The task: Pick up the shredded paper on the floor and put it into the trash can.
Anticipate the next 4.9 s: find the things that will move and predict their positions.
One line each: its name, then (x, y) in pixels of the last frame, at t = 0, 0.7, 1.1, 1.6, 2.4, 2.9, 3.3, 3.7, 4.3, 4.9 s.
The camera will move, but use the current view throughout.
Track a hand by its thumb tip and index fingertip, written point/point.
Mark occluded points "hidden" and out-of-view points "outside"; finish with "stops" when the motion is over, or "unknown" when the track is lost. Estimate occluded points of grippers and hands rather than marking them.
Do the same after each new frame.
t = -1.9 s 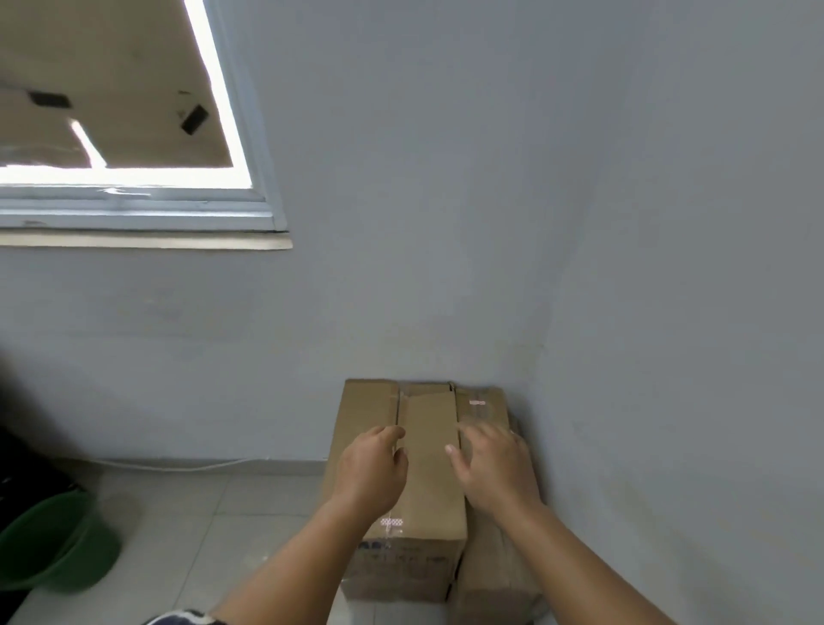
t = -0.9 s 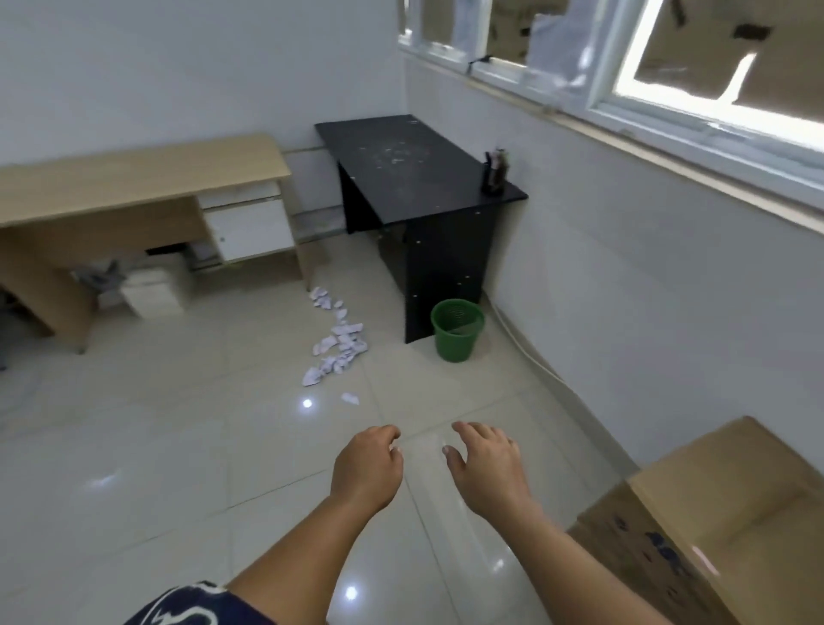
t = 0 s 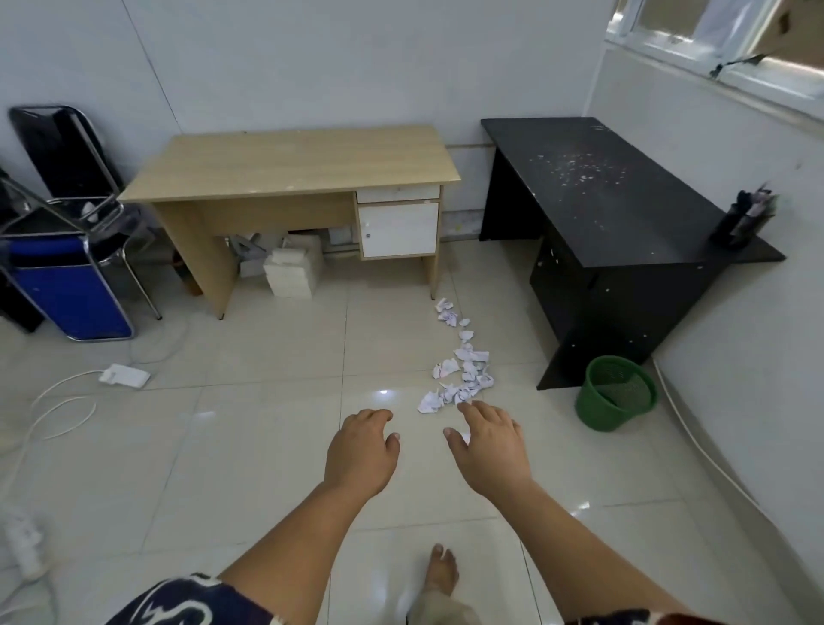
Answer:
green mesh trash basket: (614, 393) (614, 393) (614, 393) (614, 393) (614, 393) (614, 393) (614, 393) (603, 390) (547, 383) (516, 370)
left hand: (393, 427)/(389, 405) (392, 281)/(390, 275) (382, 235)/(386, 230) (433, 226)/(440, 223) (505, 258)/(514, 260) (532, 317)/(546, 308) (539, 341)/(556, 325) (539, 340)/(557, 325) (506, 355)/(516, 353) (480, 371)/(489, 371)
right hand: (450, 427)/(461, 403) (434, 286)/(443, 279) (423, 245)/(438, 242) (469, 243)/(486, 244) (526, 288)/(539, 296) (543, 351)/(554, 357) (566, 377)/(583, 374) (573, 383)/(579, 380) (524, 385)/(531, 378) (480, 386)/(486, 387)

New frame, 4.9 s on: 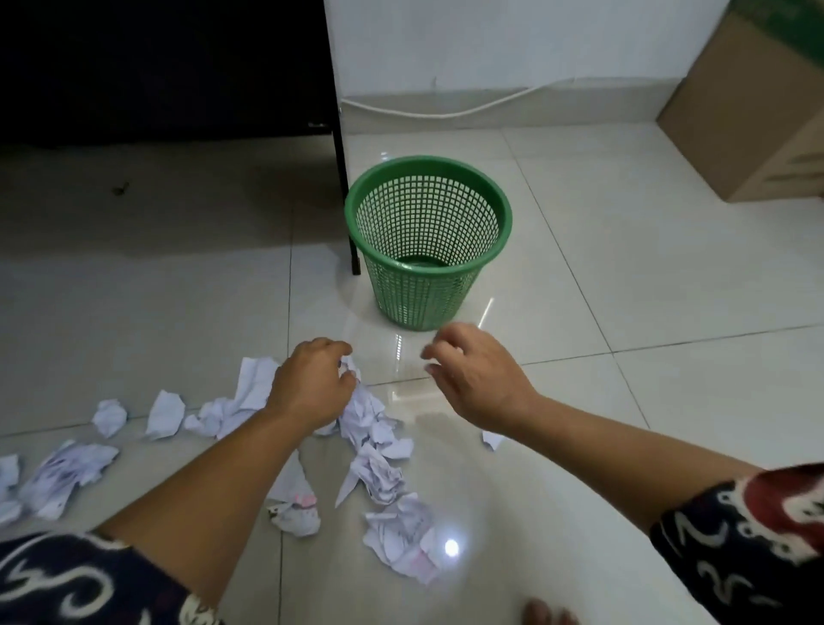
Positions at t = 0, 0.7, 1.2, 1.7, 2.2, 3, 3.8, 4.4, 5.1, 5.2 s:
green mesh trash basket: (427, 238) (427, 238) (427, 238) (384, 259) (365, 264) (360, 291) (365, 283) (371, 287) (361, 290) (362, 290)
small flat paper scrap: (492, 439) (424, 356) (409, 262) (409, 262) (409, 262) hidden hidden hidden hidden hidden
crumpled white paper wad: (349, 372) (349, 372) (349, 372) (336, 376) (324, 381) hidden hidden hidden hidden hidden
bunch of torn white paper: (364, 416) (364, 416) (364, 416) (364, 416) (364, 416) (364, 416) (348, 413) (260, 238) (363, 307) (363, 307)
small bunch of paper scraps: (395, 448) (395, 448) (395, 448) (395, 448) (395, 448) (395, 448) (395, 448) (395, 448) (371, 419) (378, 416)
left hand: (349, 370)/(347, 345) (354, 416)/(354, 386) (340, 432)/(341, 414) (341, 389)/(320, 354) (291, 393)/(309, 376) (265, 314)/(262, 297) (338, 424)/(348, 415) (281, 231)/(275, 223) (369, 414)/(362, 383) (388, 424)/(376, 384)
right hand: (432, 366)/(430, 351) (425, 373)/(421, 367) (381, 274)/(410, 263) (365, 326)/(368, 324) (349, 334)/(354, 333) (342, 331)/(346, 328) (343, 330)/(349, 330) (341, 331)/(349, 331) (356, 332)/(361, 324) (360, 333)/(366, 325)

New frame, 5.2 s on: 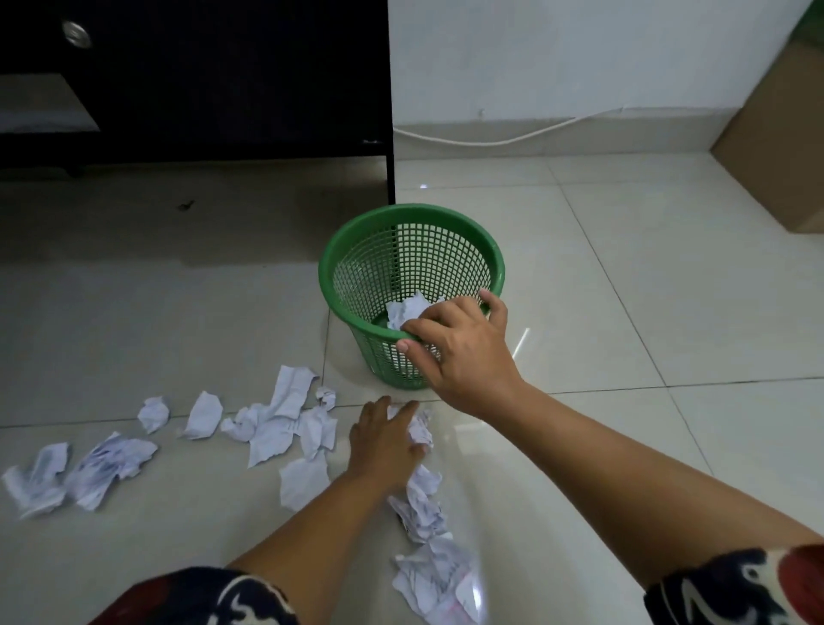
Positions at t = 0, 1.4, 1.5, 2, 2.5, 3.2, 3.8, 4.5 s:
crumpled lined paper wad: (420, 504) (420, 504) (425, 499) (389, 460) (319, 356) hidden hidden hidden
large crumpled paper piece: (438, 581) (438, 581) (438, 581) (438, 581) (438, 581) (410, 477) (345, 384) (382, 308)
left hand: (423, 438)/(413, 396) (382, 417)/(386, 401) (438, 504)/(432, 456) (410, 489)/(405, 446) (335, 348)/(319, 342) (410, 445)/(391, 408) (359, 390)/(352, 396) (368, 285)/(340, 239)
right hand: (404, 336)/(409, 329) (409, 331)/(416, 328) (408, 333)/(417, 332) (410, 334)/(417, 331) (406, 328)/(413, 331) (403, 327)/(410, 324) (402, 338)/(412, 327) (419, 347)/(408, 330)

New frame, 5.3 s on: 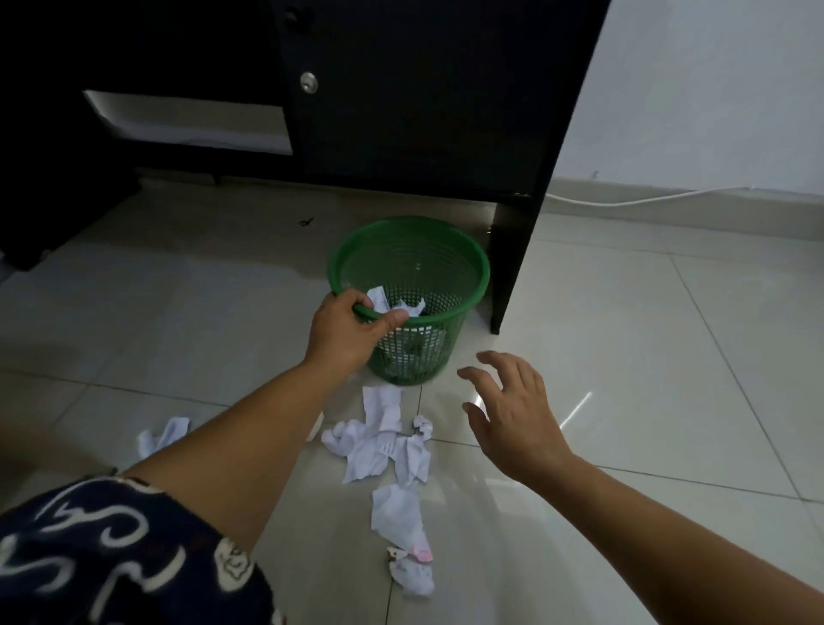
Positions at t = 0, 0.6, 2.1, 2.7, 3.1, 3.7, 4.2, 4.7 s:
green mesh trash basket: (409, 295) (317, 292) (290, 306) stops
bunch of torn paper strips: (371, 436) (371, 436) (265, 253) (288, 321) (288, 321) (288, 321) hidden hidden
large bunch of crumpled paper: (162, 437) (162, 437) (162, 437) (249, 451) (250, 451) (258, 457) (232, 401) (280, 275)
torn white paper scrap: hidden hidden (211, 451) (211, 451) (279, 443) (185, 390) hidden hidden
left hand: (405, 313)/(374, 316) (320, 303)/(290, 316) (172, 417)/(178, 414) (191, 457)/(174, 437) (229, 455)/(201, 426) (228, 461)/(230, 467) (193, 412)/(204, 394) (260, 288)/(240, 263)
right hand: (470, 410)/(466, 373) (381, 485)/(397, 418) (280, 279)/(260, 254) (220, 401)/(224, 401) (281, 478)/(283, 436) (237, 414)/(216, 396) (275, 325)/(286, 285) (328, 364)/(333, 352)

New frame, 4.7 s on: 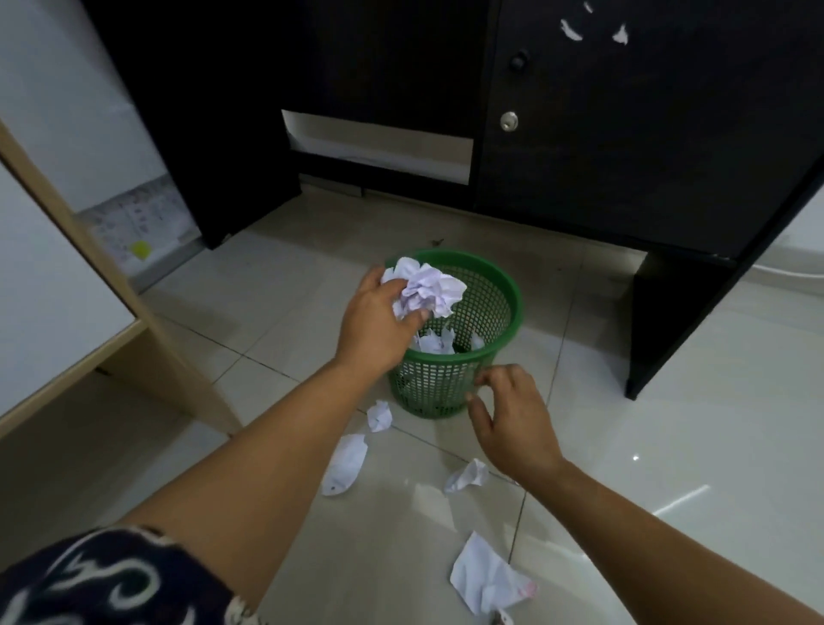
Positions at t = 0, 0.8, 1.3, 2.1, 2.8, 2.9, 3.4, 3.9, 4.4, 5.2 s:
green mesh trash basket: (451, 331) (451, 331) (451, 331) (451, 331) (451, 331) (451, 331) (451, 331) (451, 331) (451, 331) (430, 335)
large bunch of crumpled paper: (425, 289) (425, 338) (425, 338) hidden hidden hidden hidden hidden hidden hidden
oval white paper scrap: (344, 464) (351, 451) (372, 458) (389, 294) (422, 340) (422, 340) (422, 340) (422, 340) hidden hidden
creased white paper scrap: (466, 475) (477, 465) (463, 469) (462, 321) hidden hidden hidden hidden hidden hidden
pink-stained paper scraps: (488, 577) (488, 577) (488, 577) (488, 577) (488, 577) (484, 576) (453, 517) (431, 388) (442, 318) hidden
small crumpled paper ball: (379, 416) (379, 416) (379, 416) (379, 416) (379, 416) (379, 416) (378, 415) (394, 445) (367, 367) hidden
left hand: (425, 304)/(410, 276) (355, 481)/(355, 443) (342, 468)/(353, 458) (379, 305)/(379, 309) (390, 462)/(394, 454) (386, 478)/(391, 477) (363, 438)/(373, 410) (381, 459)/(396, 455) (368, 372)/(370, 366) (374, 340)/(344, 312)
right hand: (470, 392)/(476, 380) (498, 466)/(491, 454) (488, 483)/(477, 476) (471, 331)/(464, 294) outside/(481, 543) outside/(473, 556) (473, 535)/(465, 534) (444, 398)/(446, 396) (445, 318)/(463, 280) (474, 346)/(492, 326)

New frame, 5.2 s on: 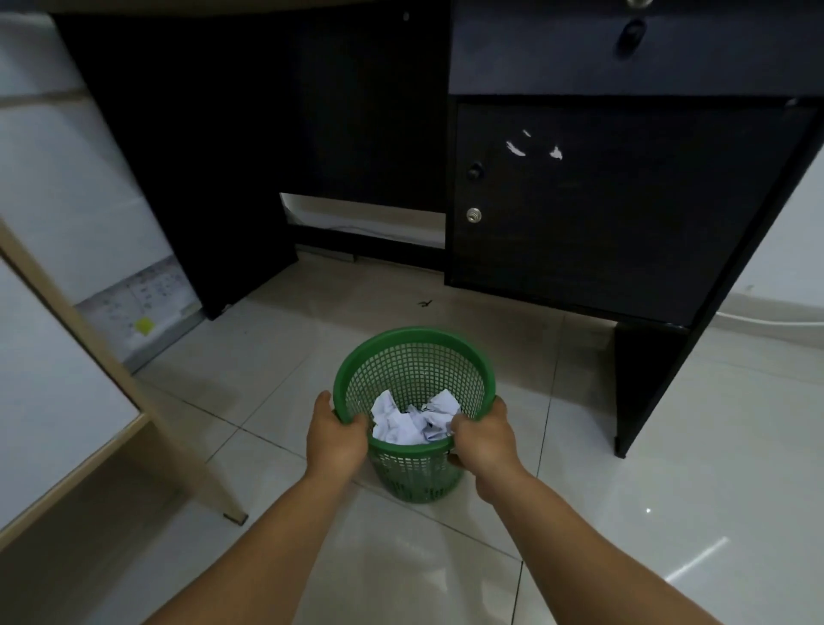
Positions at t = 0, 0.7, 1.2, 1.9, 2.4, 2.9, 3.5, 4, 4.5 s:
green mesh trash basket: (415, 408) (322, 143) hidden hidden outside outside (819, 316) (793, 310) (791, 293)
left hand: (360, 419)/(332, 392) (67, 40)/outside unknown
right hand: (455, 420)/(472, 398) (439, 48)/(491, 39) unknown

